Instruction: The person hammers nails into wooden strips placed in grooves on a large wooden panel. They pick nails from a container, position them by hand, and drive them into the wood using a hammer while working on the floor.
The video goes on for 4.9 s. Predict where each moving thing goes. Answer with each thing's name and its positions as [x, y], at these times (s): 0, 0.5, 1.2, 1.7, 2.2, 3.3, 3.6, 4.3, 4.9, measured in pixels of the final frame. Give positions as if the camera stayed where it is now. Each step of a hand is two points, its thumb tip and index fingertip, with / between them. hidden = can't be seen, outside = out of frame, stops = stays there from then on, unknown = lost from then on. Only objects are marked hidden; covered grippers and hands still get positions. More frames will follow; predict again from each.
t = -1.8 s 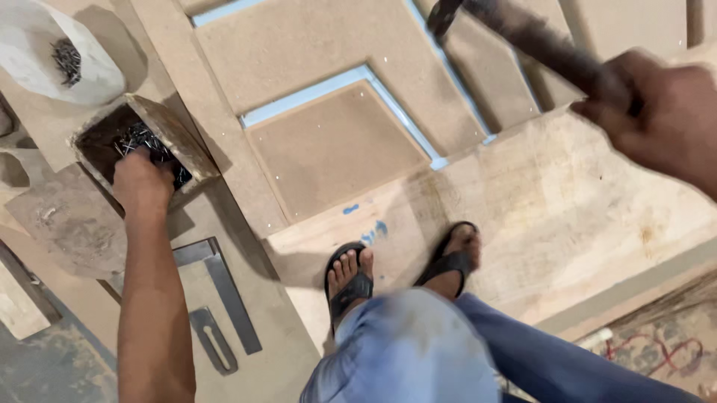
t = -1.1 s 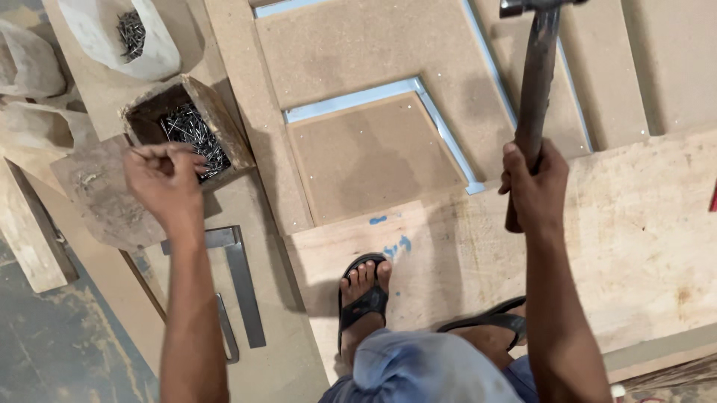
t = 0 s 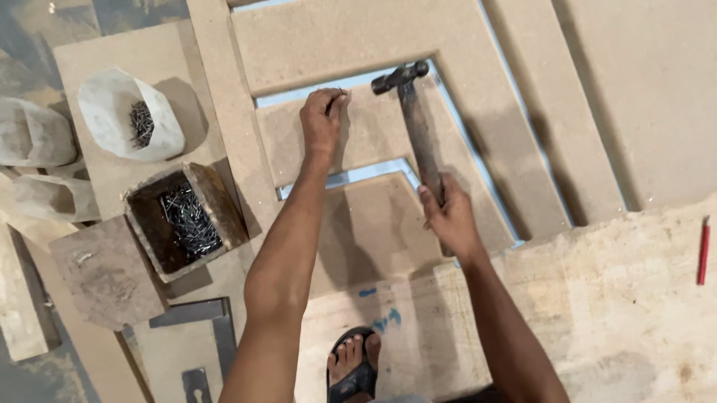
ball-peen hammer: [418, 140] [397, 102] [386, 119] [390, 115] [406, 95] [522, 69] [418, 65] [405, 88] [451, 96]
small steel nail: [342, 93] [345, 86] [340, 78] [342, 80] [347, 70] stops
left hand: [343, 96]/[341, 92] [348, 98]/[346, 94] [347, 98]/[345, 92] [347, 97]/[347, 93] [344, 151]/[338, 126] [344, 164]/[331, 135] stops
right hand: [422, 188]/[426, 183] [418, 162]/[432, 145] [407, 158]/[423, 156] [407, 149]/[423, 145] [421, 136]/[434, 131] [452, 132]/[462, 128] [423, 141]/[438, 126] [424, 156]/[437, 145] [423, 145]/[427, 144]

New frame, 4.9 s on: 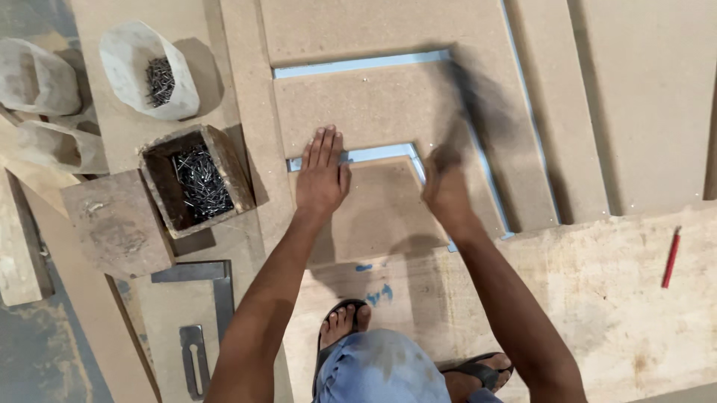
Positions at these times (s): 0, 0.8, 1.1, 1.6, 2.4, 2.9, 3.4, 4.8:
ball-peen hammer: [465, 112] [397, 119] [455, 104] [397, 102] [456, 135] [463, 149] [473, 165] [439, 153]
left hand: [346, 167]/[338, 136] [345, 166]/[338, 133] [343, 167]/[335, 133] [344, 165]/[336, 132] [259, 186]/[257, 178] [252, 164]/[248, 158] [241, 163]/[257, 171] [378, 192]/[373, 186]
right hand: [432, 157]/[436, 156] [419, 172]/[435, 152] [430, 160]/[449, 148] [419, 163]/[438, 144] [435, 185]/[440, 185] [441, 191]/[446, 192] [453, 202]/[455, 200] [427, 184]/[430, 191]

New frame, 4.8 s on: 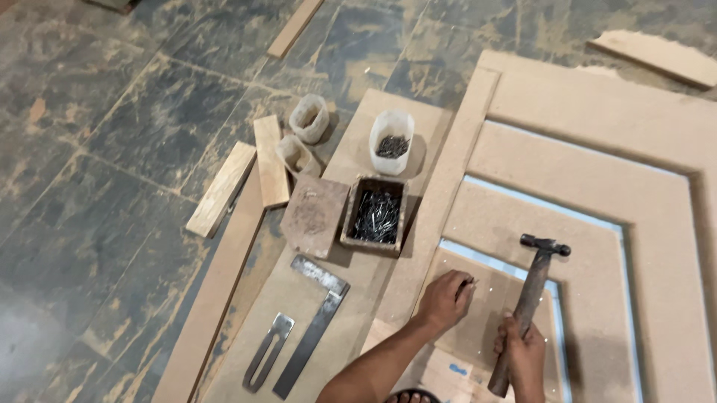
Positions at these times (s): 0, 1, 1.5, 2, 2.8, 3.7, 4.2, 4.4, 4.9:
right hand: [507, 315]/[505, 325] [506, 316]/[504, 326] [502, 314]/[499, 322] [501, 305]/[498, 309] [498, 307]/[496, 316] [497, 310]/[492, 317] stops

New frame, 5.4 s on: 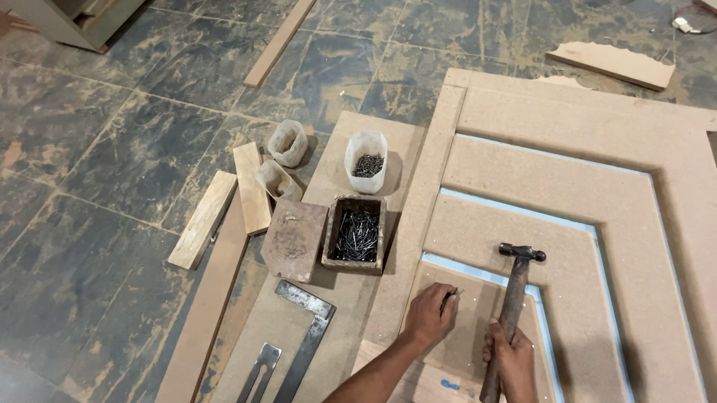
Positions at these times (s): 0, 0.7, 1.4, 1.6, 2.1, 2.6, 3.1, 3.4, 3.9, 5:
ball-peen hammer: [512, 305] [527, 355] [515, 332] [513, 334] [510, 333] [554, 297] [568, 297] [521, 302] [539, 307] [545, 350]
small steel nail: [457, 292] [489, 309] [491, 276] [491, 278] [492, 278] [490, 276] [488, 273] [493, 282] [502, 296] [502, 296]
left hand: [452, 296]/[451, 291] [488, 314]/[489, 307] [491, 277]/[491, 272] [491, 278]/[491, 274] [491, 277]/[489, 273] [489, 276]/[488, 272] [488, 274]/[488, 270] [488, 275]/[487, 272] [463, 287]/[472, 279] [361, 276]/[361, 263]
right hand: [492, 321]/[490, 331] [503, 369]/[502, 370] [494, 348]/[490, 354] [492, 349]/[489, 354] [490, 348]/[486, 356] [541, 344]/[552, 342] [546, 345]/[560, 345] [521, 334]/[536, 338] [534, 339]/[551, 346] [550, 384]/[566, 387]

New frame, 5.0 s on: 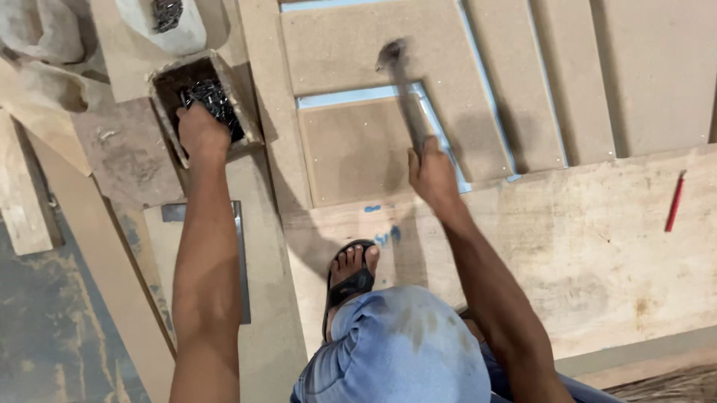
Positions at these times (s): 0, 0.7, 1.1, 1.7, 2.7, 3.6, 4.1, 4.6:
ball-peen hammer: [408, 106] [424, 95] [408, 88] [439, 68] [402, 100] [560, 215] [530, 214] [526, 209]
small steel nail: hidden hidden hidden hidden [307, 103] [541, 154] [552, 154] [563, 157]
left hand: [219, 134]/[207, 119] [212, 127]/[209, 119] [209, 118]/[205, 107] [200, 120]/[190, 122] [294, 137]/[295, 129] [460, 163]/[461, 157] [460, 167]/[463, 161] [462, 170]/[466, 164]
right hand: [421, 137]/[435, 130] [417, 133]/[421, 138] [417, 125]/[428, 120] [420, 136]/[433, 128] [417, 138]/[437, 125] [533, 244]/[531, 252] [510, 246]/[507, 253] [511, 253]/[520, 251]

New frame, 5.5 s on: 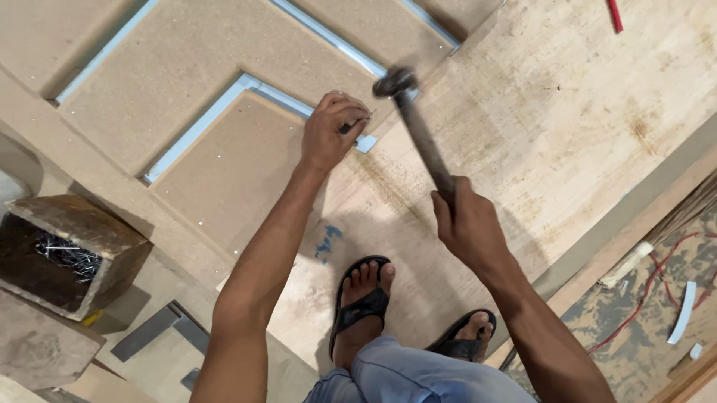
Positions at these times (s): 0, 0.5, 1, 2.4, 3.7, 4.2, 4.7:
ball-peen hammer: [421, 140] [430, 131] [469, 126] [424, 128] [536, 177] [421, 136] [389, 125]
small steel nail: [371, 113] [366, 124] [349, 148] [349, 148] [349, 148] [349, 148] hidden
left hand: [367, 123]/[366, 115] [366, 122]/[365, 116] [114, 189]/[105, 178] [63, 216]/[62, 218] [281, 176]/[283, 171] [280, 178]/[279, 173] [286, 168]/[272, 155]
right hand: [433, 198]/[445, 191] [438, 198]/[451, 191] [441, 189]/[455, 177] [427, 192]/[436, 191] [451, 199]/[456, 193] [427, 186]/[435, 180] [396, 167]/[401, 161]

